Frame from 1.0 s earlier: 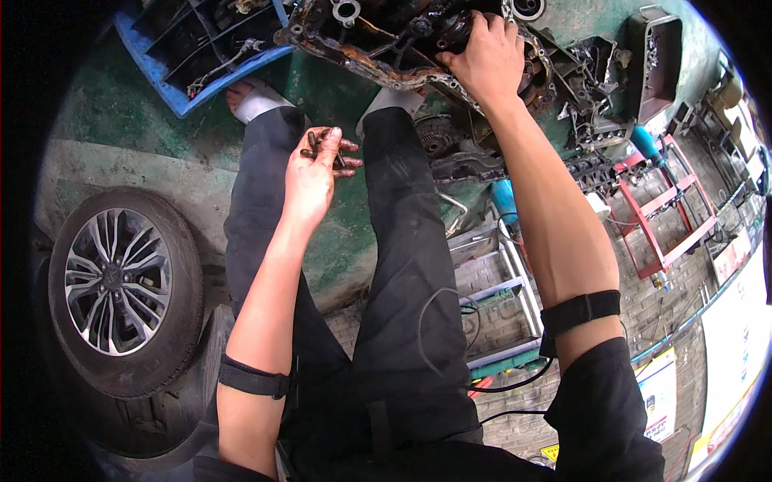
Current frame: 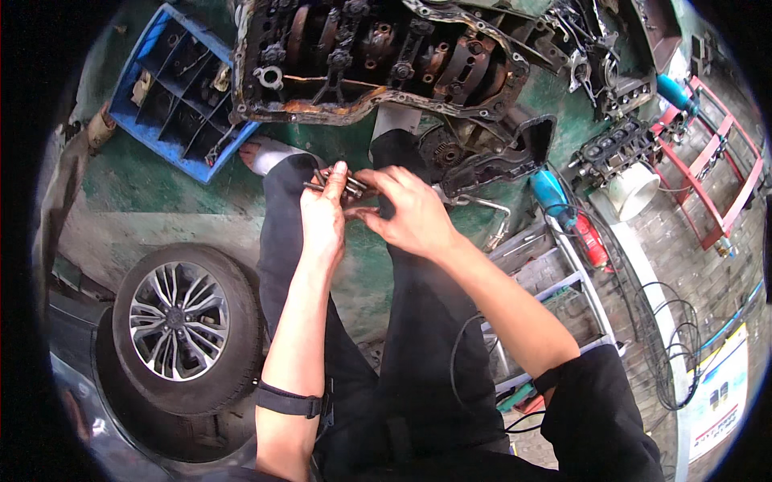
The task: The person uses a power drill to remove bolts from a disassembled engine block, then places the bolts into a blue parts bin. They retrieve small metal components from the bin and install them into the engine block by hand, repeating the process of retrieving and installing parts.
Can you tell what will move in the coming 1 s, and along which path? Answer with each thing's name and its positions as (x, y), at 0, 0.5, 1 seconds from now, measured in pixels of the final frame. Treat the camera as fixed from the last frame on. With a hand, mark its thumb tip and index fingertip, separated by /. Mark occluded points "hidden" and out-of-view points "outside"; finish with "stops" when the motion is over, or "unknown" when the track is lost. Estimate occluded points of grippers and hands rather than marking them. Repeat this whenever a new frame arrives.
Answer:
bunch of dark metal bolts: (339, 186) (383, 190) (386, 187)
left hand: (339, 163)/(348, 173) (374, 163)/(384, 176) (402, 183)/(404, 187)
right hand: (362, 213)/(364, 180) (407, 200)/(401, 178) (402, 216)/(394, 167)

